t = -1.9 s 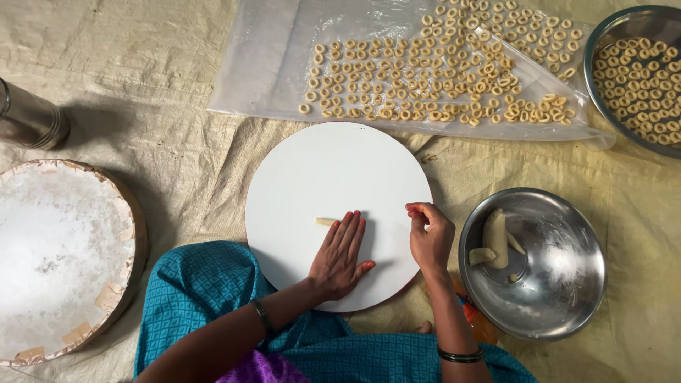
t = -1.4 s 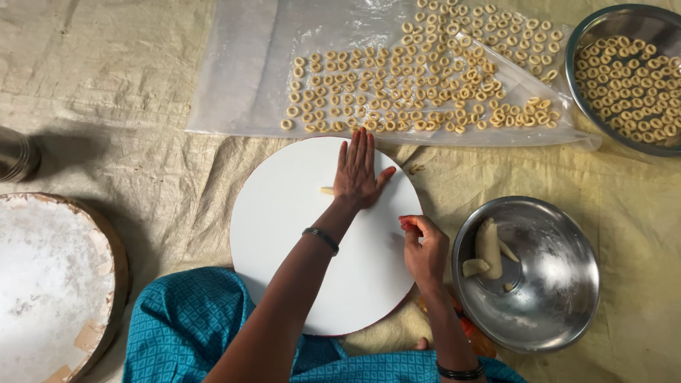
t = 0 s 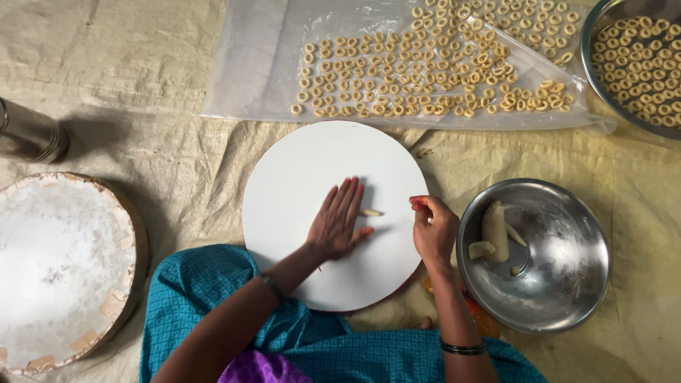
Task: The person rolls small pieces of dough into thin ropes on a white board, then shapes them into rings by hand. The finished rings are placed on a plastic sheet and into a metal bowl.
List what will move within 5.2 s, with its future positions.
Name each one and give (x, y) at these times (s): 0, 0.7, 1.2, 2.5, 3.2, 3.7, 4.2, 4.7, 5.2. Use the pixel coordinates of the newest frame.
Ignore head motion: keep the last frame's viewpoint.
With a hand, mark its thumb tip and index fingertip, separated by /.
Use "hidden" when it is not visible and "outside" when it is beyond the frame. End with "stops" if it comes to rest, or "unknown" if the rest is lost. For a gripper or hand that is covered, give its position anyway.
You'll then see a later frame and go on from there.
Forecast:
pale dough rope: (359, 211) (360, 172) (349, 221) (346, 198) (341, 221) (345, 184) (337, 222) (348, 180) (344, 216)
left hand: (374, 230)/(358, 185) (379, 143)/(353, 107) (360, 251)/(347, 206) (361, 201)/(341, 161) (353, 251)/(340, 205) (398, 172)/(375, 133) (384, 268)/(367, 220) (408, 170)/(390, 129) (390, 261)/(380, 216)

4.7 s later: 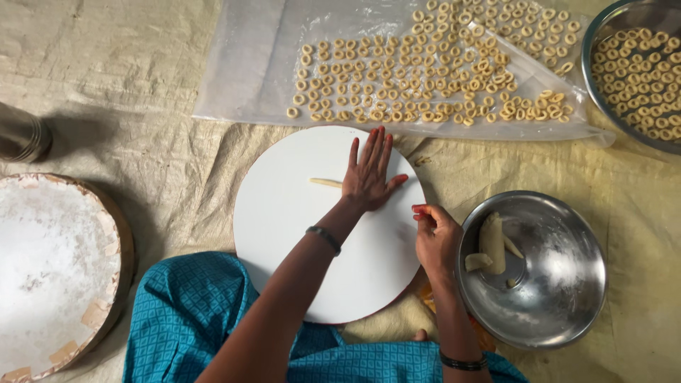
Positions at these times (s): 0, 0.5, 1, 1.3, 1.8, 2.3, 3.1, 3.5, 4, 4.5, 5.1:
pale dough rope: (345, 186) (340, 223) (350, 190) (347, 204) (344, 232) (352, 204) (351, 204) (346, 222) (348, 213) (348, 219) (351, 203)
left hand: (405, 177)/(387, 136) (386, 269)/(377, 223) (401, 175)/(379, 137) (390, 204)/(379, 168) (354, 229)/(339, 189) (364, 176)/(347, 141) (408, 195)/(387, 156) (397, 244)/(384, 199) (409, 216)/(387, 175) (408, 232)/(397, 189) (418, 195)/(402, 156)

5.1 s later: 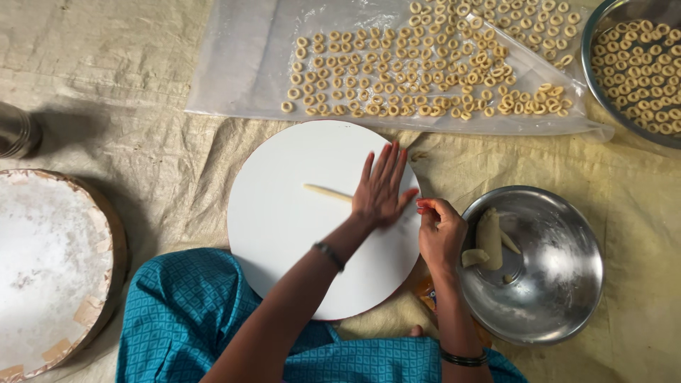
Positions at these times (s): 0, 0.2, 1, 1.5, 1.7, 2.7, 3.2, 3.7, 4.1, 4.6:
pale dough rope: (348, 198) (348, 186) (347, 207) (353, 203) (342, 230) (349, 200) (352, 197) (347, 193) (352, 168) (342, 190)
left hand: (416, 190)/(401, 149) (408, 154)/(387, 117) (393, 211)/(370, 167) (364, 180)/(348, 143) (347, 242)/(332, 198) (355, 178)/(335, 140) (317, 218)/(283, 198) (315, 216)/(279, 198) (316, 213)/(280, 196) (313, 211)/(280, 192)
right hand: (427, 209)/(420, 200) (427, 210)/(421, 200) (426, 208)/(420, 200) (428, 208)/(422, 199) (429, 212)/(423, 203) (427, 212)/(419, 204) (411, 221)/(417, 205) (365, 202)/(383, 174) (344, 145)/(365, 118) (337, 191)/(359, 162)

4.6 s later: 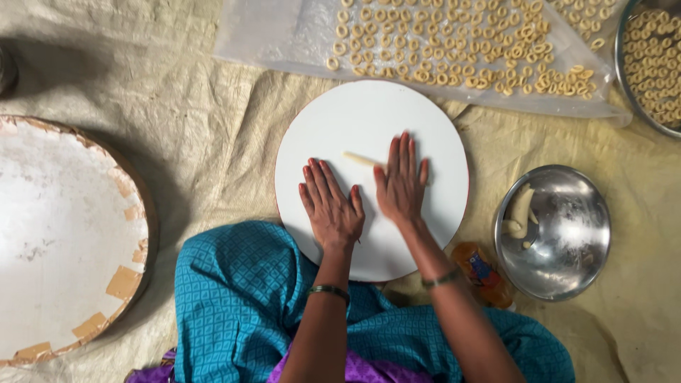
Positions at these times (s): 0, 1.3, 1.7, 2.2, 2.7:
pale dough rope: (383, 167) (400, 145) (410, 133) (399, 165) (404, 160)
left hand: (354, 186)/(318, 162) (357, 179)/(326, 155) (358, 177)/(329, 151) stops
right hand: (376, 167)/(399, 139) (402, 133)/(422, 106) (417, 120)/(439, 95) (396, 179)/(419, 151) (366, 243)/(405, 216)

